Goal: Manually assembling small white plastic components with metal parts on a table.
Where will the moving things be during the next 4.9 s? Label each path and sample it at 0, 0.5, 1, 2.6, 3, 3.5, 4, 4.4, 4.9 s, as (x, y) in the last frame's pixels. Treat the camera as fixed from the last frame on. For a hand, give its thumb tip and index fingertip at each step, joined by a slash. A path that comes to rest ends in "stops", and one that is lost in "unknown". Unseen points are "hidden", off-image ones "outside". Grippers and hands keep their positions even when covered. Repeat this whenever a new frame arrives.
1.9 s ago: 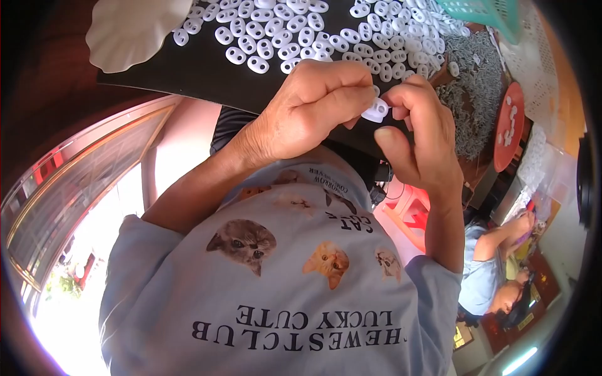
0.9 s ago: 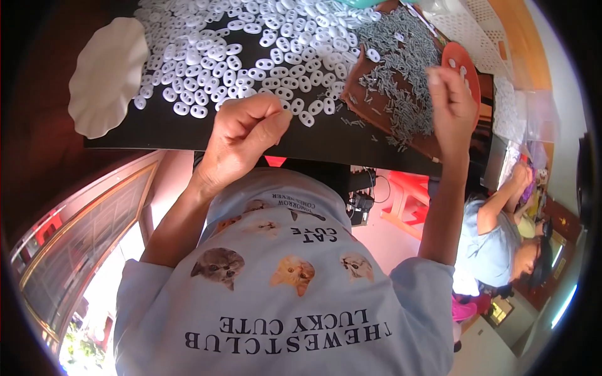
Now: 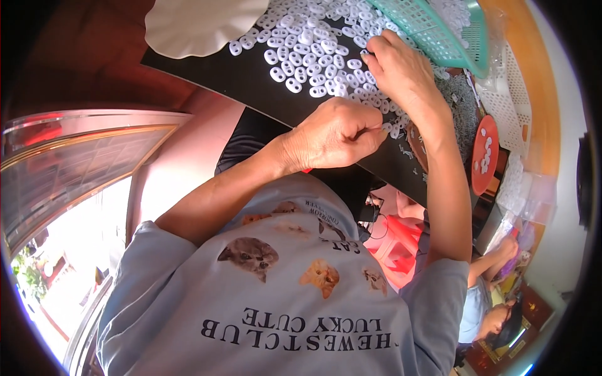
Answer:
small white plastic insert: (365, 54) hidden hidden hidden (403, 132) (386, 153) stops
left hand: (376, 136)/(361, 139) (377, 109)/(374, 118) (388, 120)/(385, 128) (393, 126)/(399, 106) (399, 133)/(396, 128) (381, 160)/(372, 163) (388, 153)/(381, 162) stops
right hand: (374, 55)/(378, 51) (397, 67)/(400, 64) (393, 130)/(395, 122) (403, 124)/(400, 122) (404, 140)/(399, 140) (392, 161)/(397, 161) (442, 154)/(443, 152) (438, 153)/(440, 148) (434, 150)/(438, 148)

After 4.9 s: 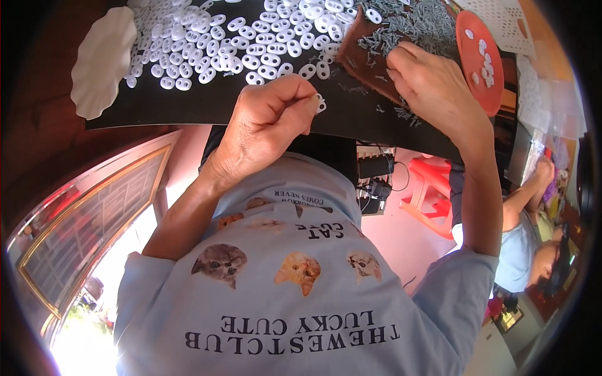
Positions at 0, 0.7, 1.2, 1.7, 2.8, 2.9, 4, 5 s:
small white plastic insert: (320, 103) (309, 85) (310, 82) (306, 82) (298, 92) (298, 90) (276, 81) (252, 74)
small grey metal spring: hidden (361, 58) (315, 72) hidden hidden hidden hidden (257, 66)
white oval two-hole plastic shell: hidden hidden hidden hidden hidden hidden (240, 12) (247, 49)
left hand: (313, 102)/(312, 112) (297, 84)/(307, 91) (299, 83)/(309, 94) (297, 82)/(306, 92) (291, 89)/(298, 101) (290, 88)/(298, 101) (268, 81)/(274, 89) (233, 69)/(254, 77)
right hand: (400, 72)/(404, 68) (376, 64)/(371, 52) (317, 66)/(326, 68) (308, 71)/(321, 72) (300, 80)/(310, 85) (302, 78)/(310, 82) (244, 11)/(242, 1) (267, 72)/(267, 69)

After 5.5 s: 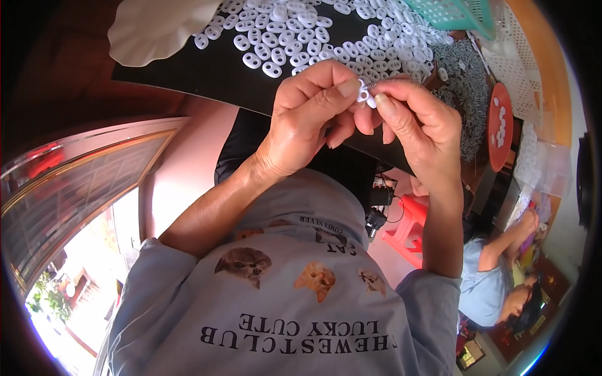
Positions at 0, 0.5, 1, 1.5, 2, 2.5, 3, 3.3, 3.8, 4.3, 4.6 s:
small white plastic insert: (362, 92) (367, 101) (372, 103) (377, 105) (378, 107) hidden hidden hidden hidden hidden hidden
white oval two-hole plastic shell: (372, 102) (391, 92) (390, 105) (388, 103) (385, 102) (386, 97) (389, 117) (390, 114) (389, 128) stops
left hand: (345, 79)/(359, 97) (354, 91)/(361, 108) (362, 101)/(367, 117) (370, 99)/(372, 115) (372, 96)/(375, 117) (368, 92)/(377, 107) (385, 105)/(384, 117) (380, 104)/(381, 117) (383, 117)/(380, 130) (386, 111)/(381, 128) (389, 114)/(383, 131)
right hand: (385, 96)/(373, 94) (391, 95)/(388, 110) (397, 94)/(397, 112) (391, 94)/(394, 112) (390, 92)/(394, 109) (367, 115)/(389, 91) (377, 126)/(398, 112) (375, 129)/(383, 141) (379, 141)/(379, 149) (381, 144)/(396, 124) (364, 133)/(392, 116)

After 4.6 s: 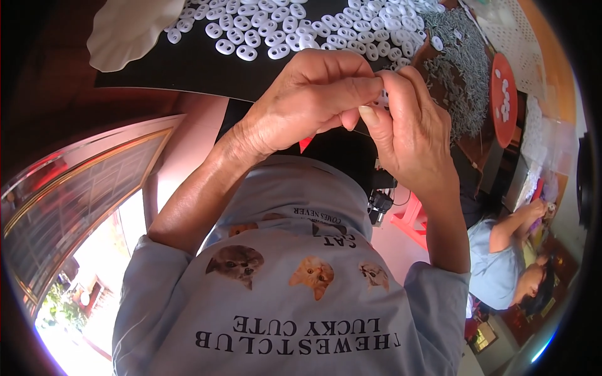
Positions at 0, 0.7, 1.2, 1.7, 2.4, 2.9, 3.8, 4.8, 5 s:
white oval two-hole plastic shell: (383, 98) (374, 117) (377, 118) (375, 114) (371, 112) (371, 121) (457, 58) hidden hidden
left hand: (376, 83)/(372, 103) (374, 99)/(364, 117) (372, 106)/(364, 122) (361, 101)/(353, 124) (363, 95)/(354, 118) (373, 99)/(365, 120) (376, 109)/(348, 125) (383, 118)/(360, 122) (382, 116)/(358, 119)
right hand: (352, 107)/(381, 86) (348, 131)/(389, 116) (348, 133)/(388, 114) (339, 127)/(382, 117) (365, 122)/(386, 110) (375, 116)/(384, 117) (459, 58)/(461, 63) outside outside

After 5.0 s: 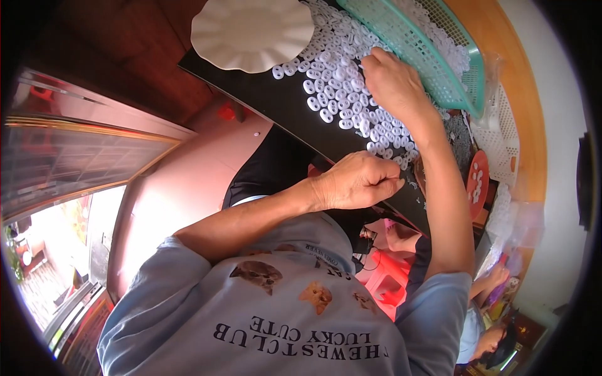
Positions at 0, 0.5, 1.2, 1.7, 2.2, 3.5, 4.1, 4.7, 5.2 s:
small white plastic insert: hidden hidden (391, 205) (396, 205) (403, 196) (402, 195) (402, 192) (411, 184) (414, 184)
left hand: (397, 186)/(381, 185) (398, 194)/(410, 171) (390, 213)/(379, 214) (395, 203)/(388, 208) (402, 192)/(393, 200) (401, 190)/(395, 199) (400, 186)/(399, 194) (411, 179)/(403, 188) (414, 180)/(405, 190)
right hand: (373, 71)/(375, 69) (407, 177)/(404, 178) (393, 212)/(386, 217) (422, 206)/(421, 204) (448, 160)/(448, 152) (442, 171)/(446, 172) (453, 178)/(457, 175) (429, 183)/(427, 185) (423, 180)/(423, 182)

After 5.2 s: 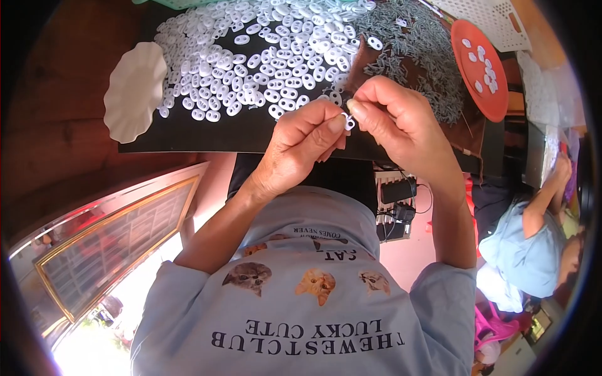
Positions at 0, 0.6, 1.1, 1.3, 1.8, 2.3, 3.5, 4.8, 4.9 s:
small white plastic insert: (348, 121) (346, 120) (357, 122) (342, 131) (294, 117) hidden hidden hidden hidden
white oval two-hole plastic shell: hidden hidden hidden hidden hidden hidden (250, 41) (284, 100) (284, 100)
left hand: (339, 117)/(344, 134) (338, 117)/(346, 127) (347, 123)/(348, 137) (332, 134)/(330, 138) (285, 127)/(283, 136) (291, 131)/(291, 134) (286, 132)/(285, 135) (268, 115)/(276, 127) (267, 116)/(276, 127)
right hand: (353, 110)/(360, 110) (346, 109)/(356, 110) (363, 102)/(364, 107) (354, 72)/(352, 73) (248, 51)/(244, 42) (237, 48)/(230, 39) (250, 43)/(245, 34) (288, 95)/(280, 88) (288, 95)/(279, 88)

